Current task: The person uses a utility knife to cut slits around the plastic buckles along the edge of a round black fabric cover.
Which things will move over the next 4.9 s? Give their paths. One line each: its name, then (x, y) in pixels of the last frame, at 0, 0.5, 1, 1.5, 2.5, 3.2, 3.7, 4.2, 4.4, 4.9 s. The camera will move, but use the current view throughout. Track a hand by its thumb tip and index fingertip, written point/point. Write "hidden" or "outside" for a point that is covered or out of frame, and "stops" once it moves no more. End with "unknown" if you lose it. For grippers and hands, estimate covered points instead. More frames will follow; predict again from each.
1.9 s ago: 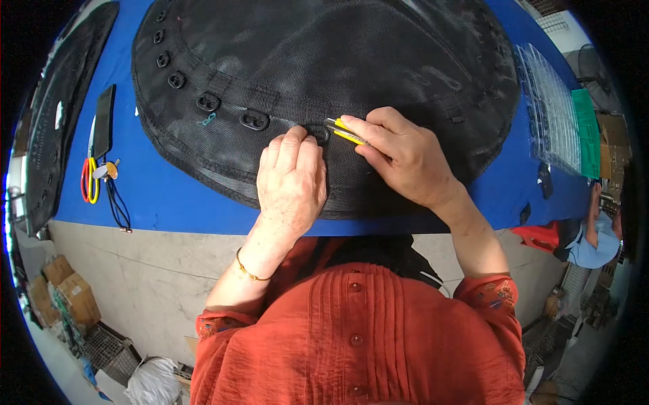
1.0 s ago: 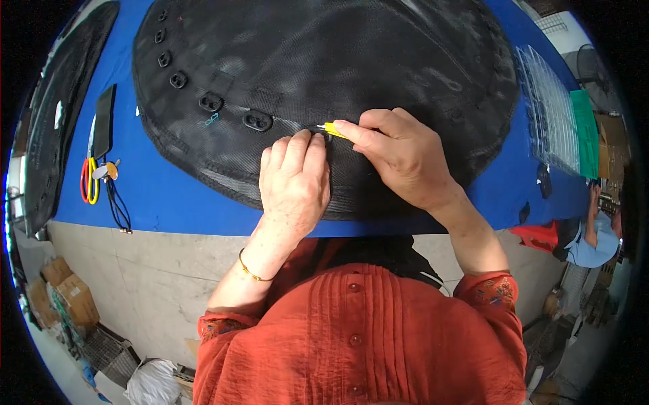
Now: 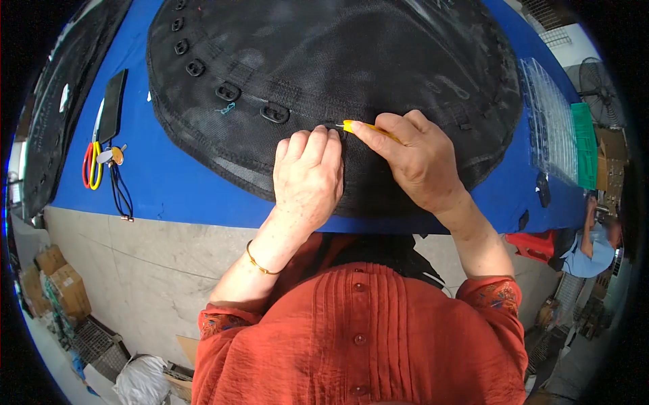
yellow utility knife: (365, 128) (367, 129) (359, 127) (380, 136) (355, 125) (356, 127) (367, 127) (396, 103) (390, 114) (416, 134)
right hand: (383, 143)/(357, 125) (381, 144)/(358, 127) (389, 144)/(361, 125) (380, 146)/(370, 120) (379, 132)/(360, 115) (384, 135)/(363, 118) (393, 136)/(374, 119) (406, 118)/(401, 97) (397, 135)/(392, 109) (387, 257)/(377, 230)

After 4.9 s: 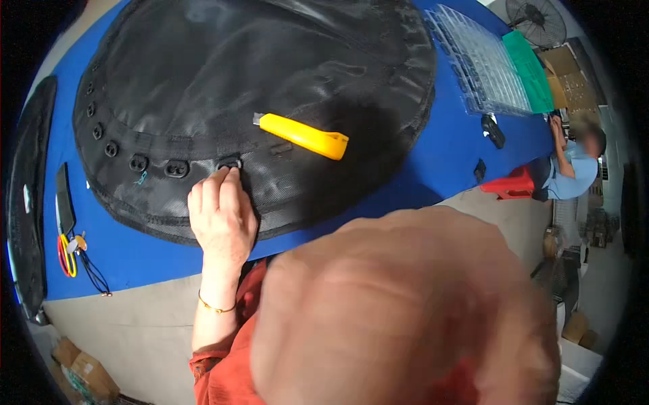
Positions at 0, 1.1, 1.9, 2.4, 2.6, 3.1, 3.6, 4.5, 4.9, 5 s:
yellow utility knife: (302, 135) (302, 135) (302, 135) (302, 135) (302, 135) (279, 132) (249, 146) (236, 152) stops
right hand: (252, 284)/(226, 265) (374, 338)/(360, 337) (432, 376)/(431, 383) (376, 345)/(381, 355) (273, 165)/(259, 145) (290, 147)/(278, 117) (268, 156)/(247, 134) (264, 164)/(245, 147) (264, 169)/(244, 146) (266, 169)/(245, 146)

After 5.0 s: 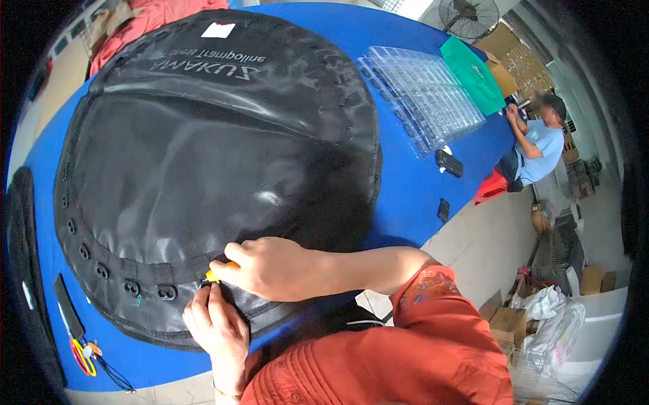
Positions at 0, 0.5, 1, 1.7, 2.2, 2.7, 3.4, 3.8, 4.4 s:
yellow utility knife: (214, 274) (218, 273) (218, 273) (224, 272) (226, 243) (221, 265) (218, 275) stops
right hand: (241, 282)/(218, 264) (241, 282)/(220, 265) (241, 282)/(223, 265) (245, 278)/(231, 263) (243, 252)/(232, 238) (244, 264)/(220, 256) (238, 274)/(215, 268) stops

